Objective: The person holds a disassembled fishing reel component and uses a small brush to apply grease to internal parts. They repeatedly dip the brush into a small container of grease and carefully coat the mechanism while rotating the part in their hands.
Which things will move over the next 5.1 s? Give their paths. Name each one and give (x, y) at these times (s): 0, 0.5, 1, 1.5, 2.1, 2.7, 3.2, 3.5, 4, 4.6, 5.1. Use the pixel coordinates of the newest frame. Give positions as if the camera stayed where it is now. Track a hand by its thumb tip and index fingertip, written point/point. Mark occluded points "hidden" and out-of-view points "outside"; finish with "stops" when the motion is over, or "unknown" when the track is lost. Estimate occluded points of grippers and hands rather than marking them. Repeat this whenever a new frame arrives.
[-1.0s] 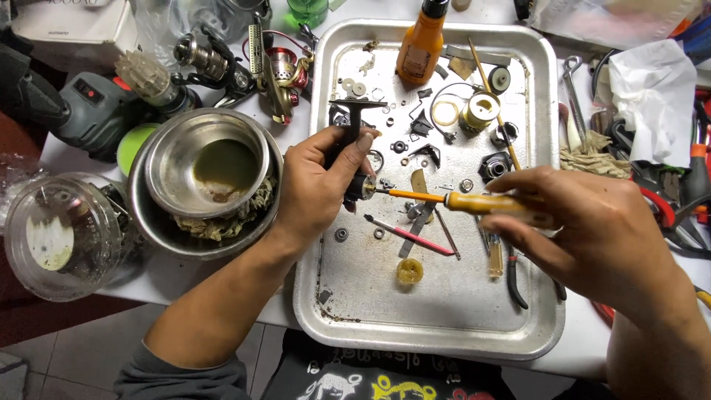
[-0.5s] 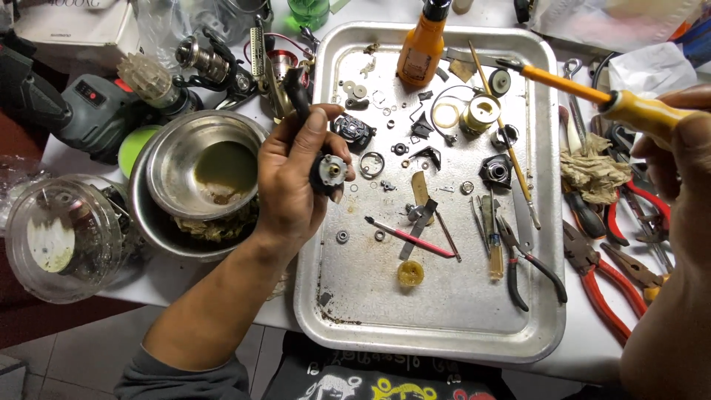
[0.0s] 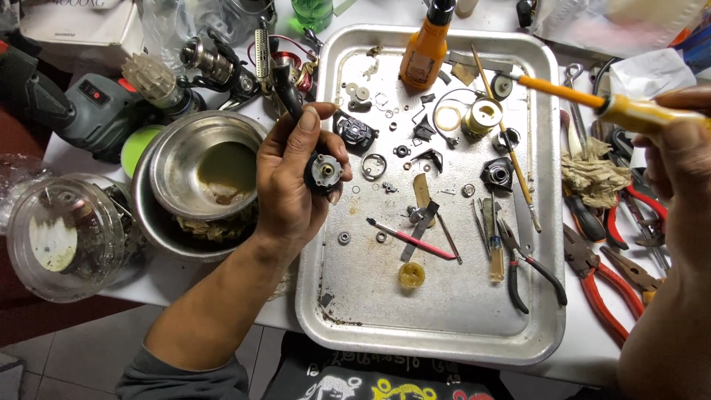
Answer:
black fishing reel body: (314, 153) (340, 160) (356, 172) (361, 175) (364, 180) (359, 172) (358, 167) (356, 172) (363, 177) (355, 169) (361, 178)
yellow and orange screwdriver: (624, 111) (508, 195) (473, 209) (470, 215) (465, 228) (461, 220) (460, 218) (455, 226) (459, 230) (496, 254) (437, 321)
left hand: (310, 117)/(333, 111) (344, 130)/(357, 124) (366, 145)/(376, 137) (374, 148)/(385, 143) (382, 152)/(386, 157) (376, 150)/(381, 148) (373, 147)/(375, 143) (371, 156)/(372, 155) (378, 160)/(379, 144) (361, 137)/(381, 136) (367, 147)/(389, 153)
right hand: (672, 114)/(655, 108) (559, 213)/(563, 177) (500, 221)/(516, 198) (504, 228)/(503, 214) (492, 254)/(487, 229) (477, 236)/(481, 211) (452, 247)/(464, 208) (452, 244)/(457, 228) (452, 243)/(461, 238) (483, 279)/(493, 260) (429, 329)/(446, 318)

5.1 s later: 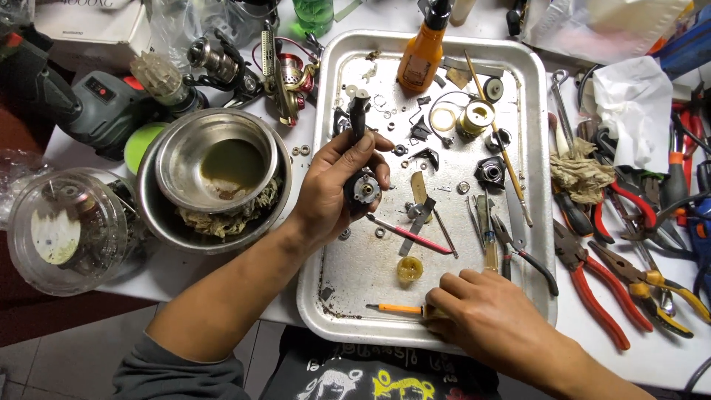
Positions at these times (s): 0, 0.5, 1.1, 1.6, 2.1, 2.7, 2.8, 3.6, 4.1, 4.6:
black fishing reel body: (361, 171) (376, 181) (377, 183) (374, 189) (371, 181) (378, 185) (380, 184) (377, 183) stops
yellow and orange screwdriver: (433, 312) (487, 264) (480, 232) (476, 237) (466, 224) (463, 235) (462, 235) (477, 218) (472, 207) (477, 209)
left hand: (367, 141)/(388, 148) (389, 163)/(395, 164) (395, 170)/(398, 172) (397, 180)/(395, 183) (391, 171)/(392, 170) (395, 178)/(395, 166) (398, 179)/(396, 170) (396, 172)/(399, 171) (389, 159)/(389, 167) (393, 161)/(395, 165)
right hand: (426, 321)/(442, 309) (482, 281)/(484, 259) (478, 244)/(483, 221) (478, 230)/(480, 260) (457, 225)/(455, 241) (446, 244)/(451, 229) (445, 243)/(448, 234) (520, 205)/(502, 206) (507, 236)/(536, 198) (555, 226)/(513, 188)

